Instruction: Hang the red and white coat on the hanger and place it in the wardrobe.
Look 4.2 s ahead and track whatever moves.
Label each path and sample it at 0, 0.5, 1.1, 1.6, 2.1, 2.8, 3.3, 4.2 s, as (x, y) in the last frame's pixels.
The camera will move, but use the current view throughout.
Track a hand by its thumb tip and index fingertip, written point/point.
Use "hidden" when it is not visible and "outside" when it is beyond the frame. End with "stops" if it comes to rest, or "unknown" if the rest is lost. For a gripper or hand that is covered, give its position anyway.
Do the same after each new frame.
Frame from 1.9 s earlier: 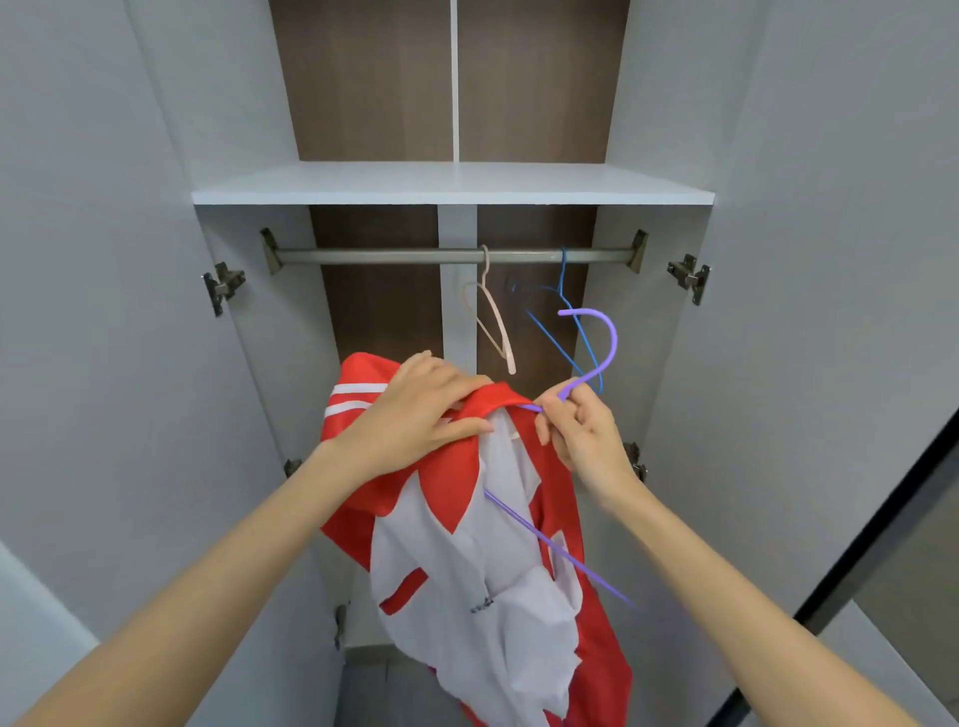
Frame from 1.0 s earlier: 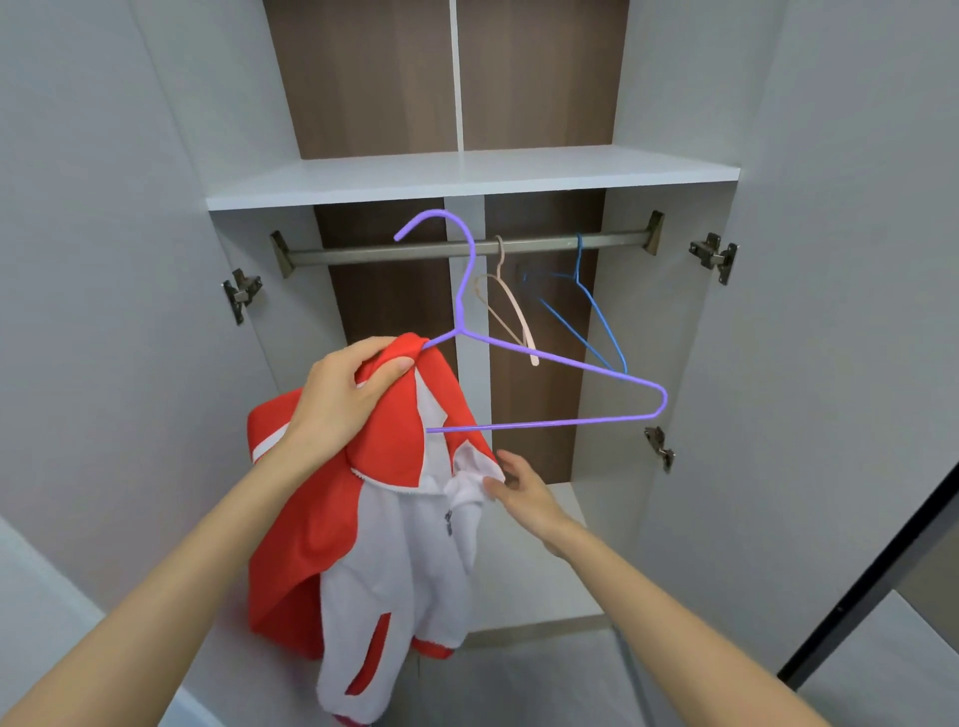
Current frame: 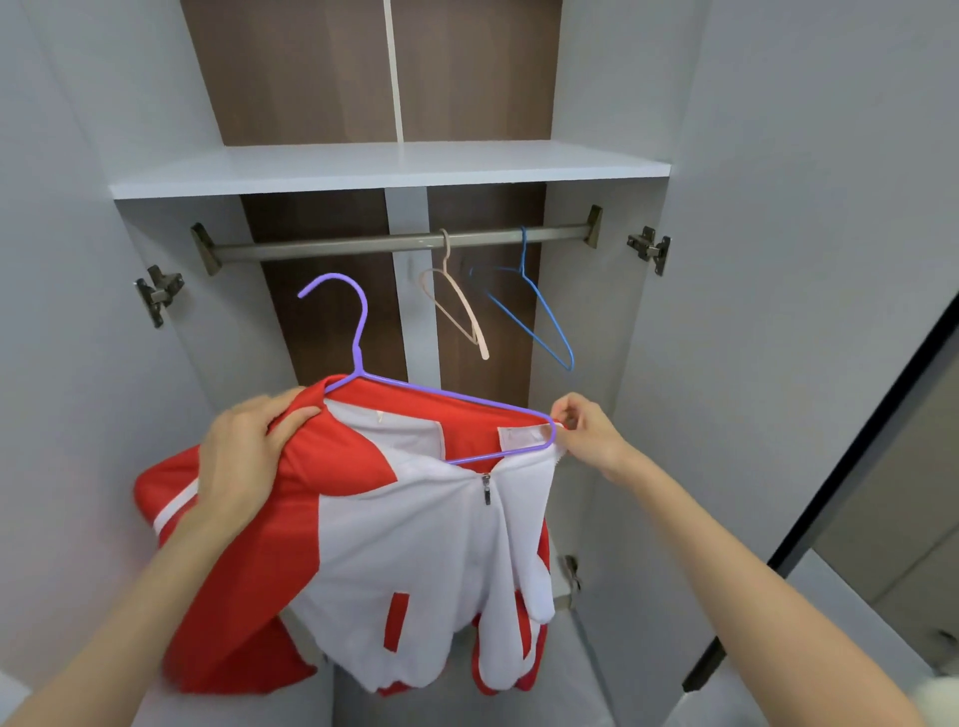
red and white coat: (375, 532) (400, 544) (447, 553) (442, 505) (445, 526) (456, 523) (422, 528) (475, 562)
purple hanger: (367, 397) (417, 404) (461, 435) (444, 391) (483, 383) (448, 399) (472, 396) (455, 409)
left hand: (311, 407)/(313, 390) (356, 411)/(356, 383) (425, 438)/(420, 427) (408, 391)/(407, 399) (347, 376)/(353, 396) (420, 377)/(425, 376) (447, 359)/(443, 394) (431, 373)/(424, 398)
right hand: (549, 432)/(555, 422) (599, 433)/(587, 422) (535, 417)/(540, 405) (524, 366)/(530, 336) (520, 375)/(516, 392) (566, 371)/(556, 383) (563, 419)/(570, 380) (541, 391)/(534, 411)

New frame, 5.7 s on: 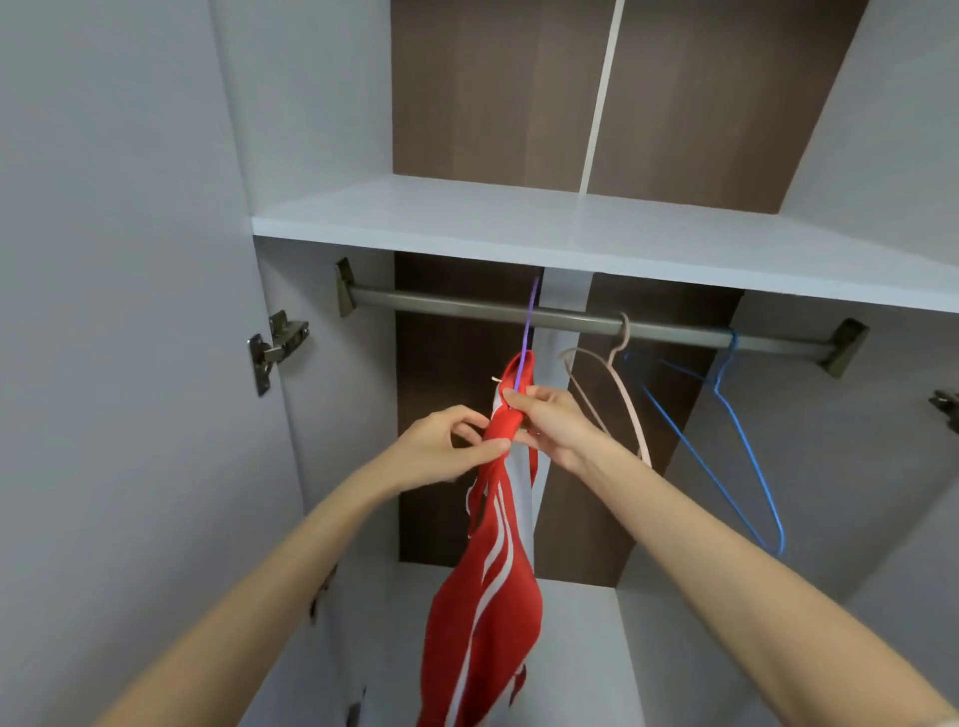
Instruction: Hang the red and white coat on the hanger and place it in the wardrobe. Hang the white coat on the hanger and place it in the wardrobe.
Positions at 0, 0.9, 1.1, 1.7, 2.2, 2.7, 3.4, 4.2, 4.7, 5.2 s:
red and white coat: (487, 562) (419, 539) (433, 543) (422, 470) (422, 470) (422, 470) (422, 470) (422, 470) hidden hidden
purple hanger: (520, 375) (439, 368) (438, 372) (443, 364) (443, 364) (443, 364) (443, 364) hidden hidden hidden
pink hanger: (611, 405) (611, 405) (611, 405) (613, 403) (616, 395) (644, 450) outside hidden hidden hidden
left hand: (507, 438)/(494, 424) (434, 435)/(420, 412) (434, 444)/(420, 419) (517, 385)/(514, 354) (564, 402)/(564, 378) (623, 426)/(619, 381) outside unknown
right hand: (502, 394)/(501, 403) (422, 387)/(427, 386) (425, 393)/(430, 392) (599, 373)/(601, 359) (650, 396)/(648, 403) (706, 447)/(706, 466) outside unknown

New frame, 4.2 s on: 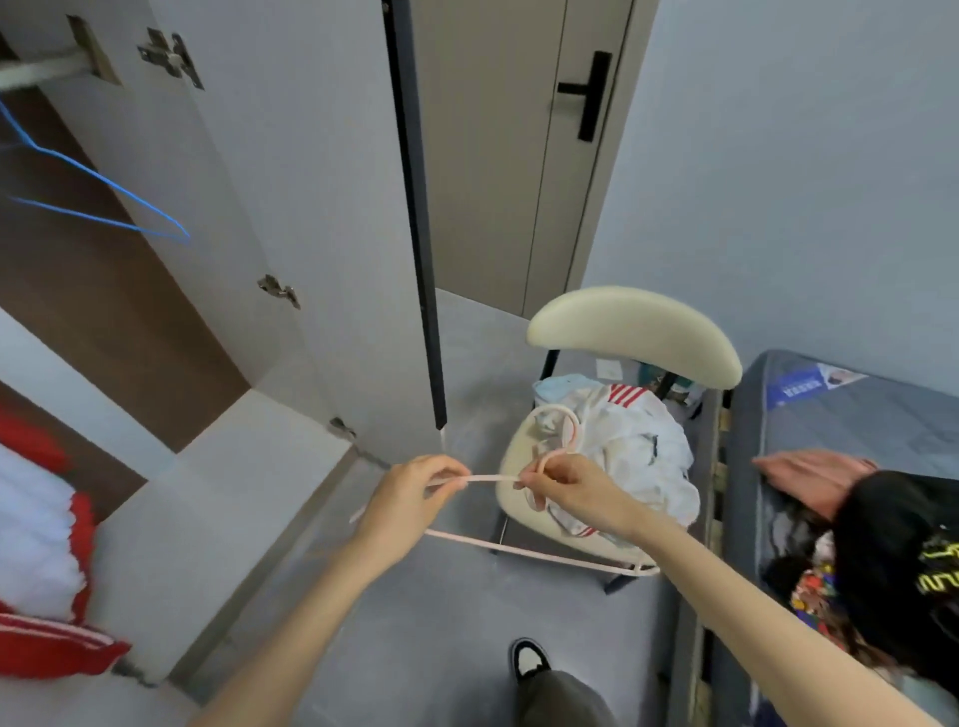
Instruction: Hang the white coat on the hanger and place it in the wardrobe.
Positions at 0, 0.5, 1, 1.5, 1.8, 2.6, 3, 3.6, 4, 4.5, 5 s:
pink hanger: (502, 510) (718, 490) (664, 396) (630, 412) (636, 389) (734, 258) (710, 305) (780, 249) (836, 300) (738, 369) (603, 399)
white coat with red stripes: (626, 450) (626, 450) (626, 450) (619, 443) (618, 425) (661, 374) (651, 418) (687, 407) (705, 419) (676, 438) (624, 452)
left hand: (461, 482)/(468, 477) (599, 451)/(601, 428) (593, 427)/(582, 418) (580, 454)/(559, 455) (565, 417)/(567, 411) (568, 304)/(563, 304) (624, 327)/(626, 322) (670, 333)/(649, 302) (676, 364)/(667, 367) (672, 421)/(671, 416) (567, 441)/(562, 433)
right hand: (520, 474)/(534, 508) (721, 453)/(721, 473) (677, 408)/(685, 407) (629, 427)/(636, 420) (647, 408)/(650, 405) (722, 285)/(748, 280) (688, 330)/(684, 321) (768, 300)/(778, 291) (841, 345)/(847, 332) (745, 388)/(743, 384) (615, 417)/(622, 409)

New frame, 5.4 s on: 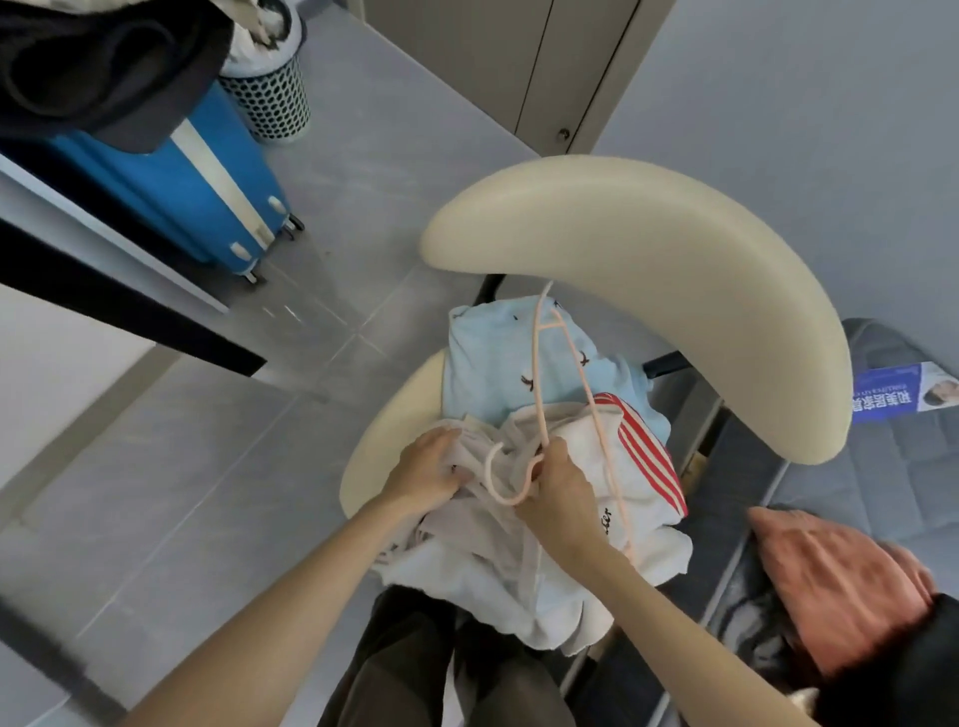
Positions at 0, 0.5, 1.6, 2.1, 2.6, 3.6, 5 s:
pink hanger: (569, 427) (748, 380) (800, 358) (762, 470) (900, 445) (757, 488) outside
white coat with red stripes: (524, 525) (573, 523) (581, 597) outside outside outside outside
left hand: (466, 468)/(458, 428) (534, 483)/(516, 455) (305, 455)/(334, 401) (589, 560)/(617, 550) (522, 684)/(501, 605) (372, 564)/(383, 533) outside
right hand: (529, 486)/(537, 462) (709, 470)/(728, 453) (775, 435)/(778, 439) (652, 611)/(707, 542) (748, 585)/(828, 612) (718, 469)/(730, 501) (747, 638)/outside

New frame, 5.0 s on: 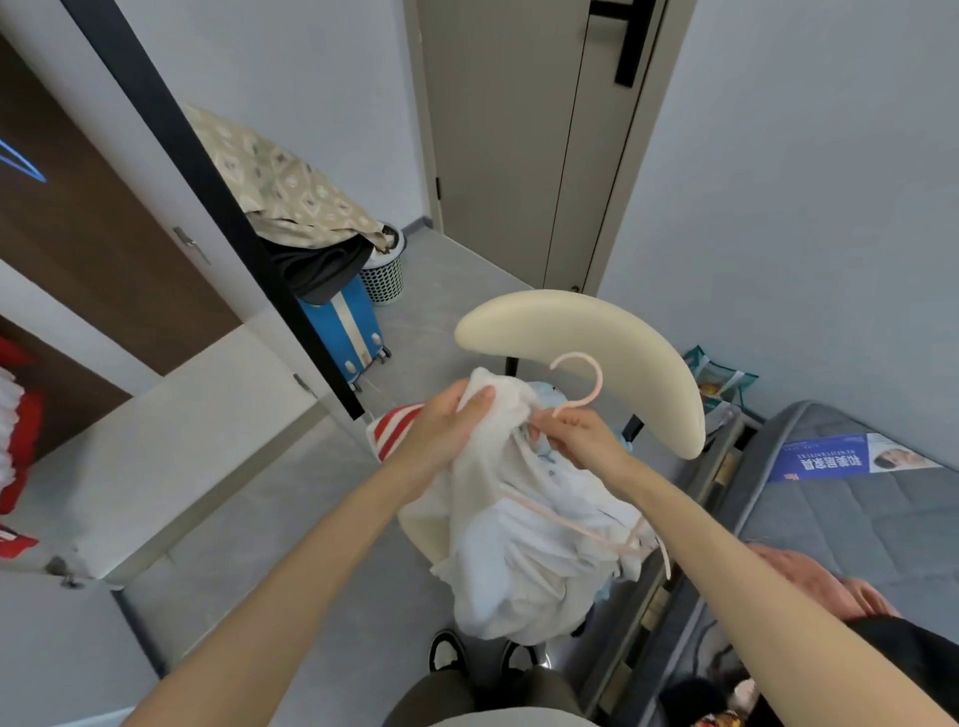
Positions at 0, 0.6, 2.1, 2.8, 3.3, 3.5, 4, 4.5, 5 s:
pink hanger: (547, 457) (524, 415) (480, 456) (464, 316) (455, 188) (490, 198) (490, 251) (541, 609) (565, 389)
white coat with red stripes: (517, 517) (526, 520) (500, 499) (468, 465) (440, 412) (469, 422) (489, 641) outside (528, 511)
left hand: (493, 385)/(505, 387) (460, 413)/(441, 426) (417, 456)/(378, 474) (395, 317)/(345, 371) (334, 170)/(248, 270) (363, 167)/(304, 253) (239, 178)/(199, 227) (387, 640)/(319, 532) (525, 363)/(493, 366)
right hand: (531, 412)/(537, 441) (563, 376)/(559, 380) (593, 402)/(592, 405) (530, 289)/(549, 263) (571, 166)/(586, 114) (623, 153)/(613, 175) (766, 182)/(763, 115) (724, 663)/(752, 611) (623, 391)/(620, 381)

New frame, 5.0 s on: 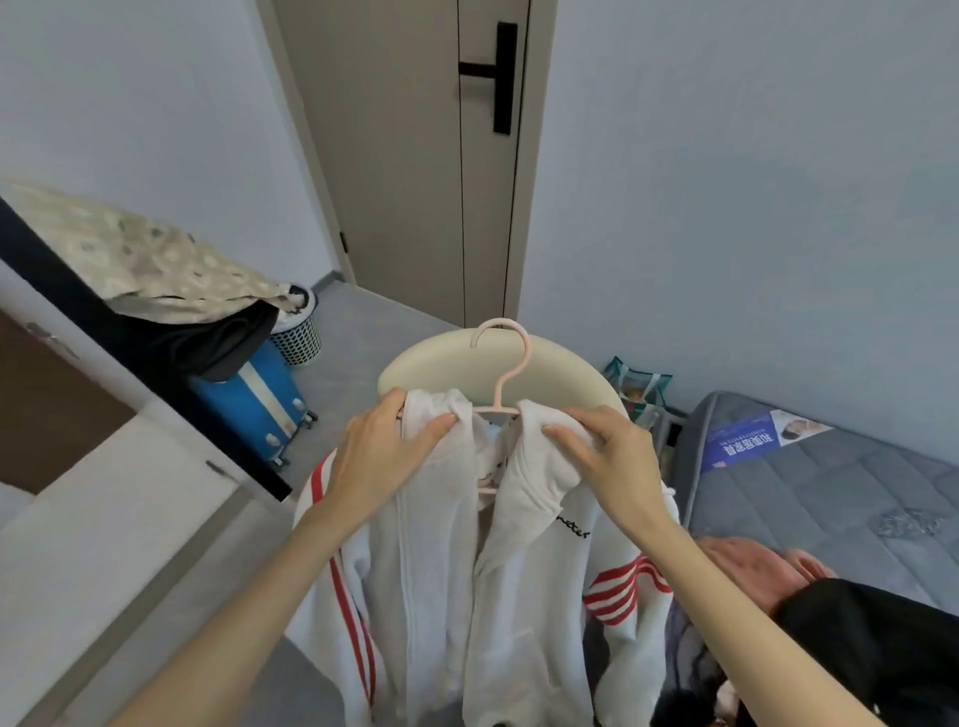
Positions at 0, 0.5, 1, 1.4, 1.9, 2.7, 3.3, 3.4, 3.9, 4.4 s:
pink hanger: (494, 432) (490, 387) (479, 420) stops
white coat with red stripes: (479, 570) (475, 489) (473, 521) (463, 526) (463, 526) (461, 531) (467, 524) (468, 523) (460, 530) (463, 532)
left hand: (449, 413)/(417, 422) (463, 370)/(440, 384) (457, 412)/(445, 408) (435, 482)/(419, 454) (433, 620)/(416, 599) (456, 538)/(459, 521) (418, 605)/(400, 569) (418, 601)/(405, 567) (413, 593)/(416, 587) (388, 601)/(388, 599)
right hand: (550, 424)/(546, 414) (522, 378)/(522, 379) (519, 419)/(517, 411) (502, 504)/(502, 489) (457, 617)/(477, 599) (486, 537)/(491, 526) (456, 625)/(451, 596) (463, 620)/(456, 608) (463, 640)/(461, 615) (420, 640)/(427, 657)

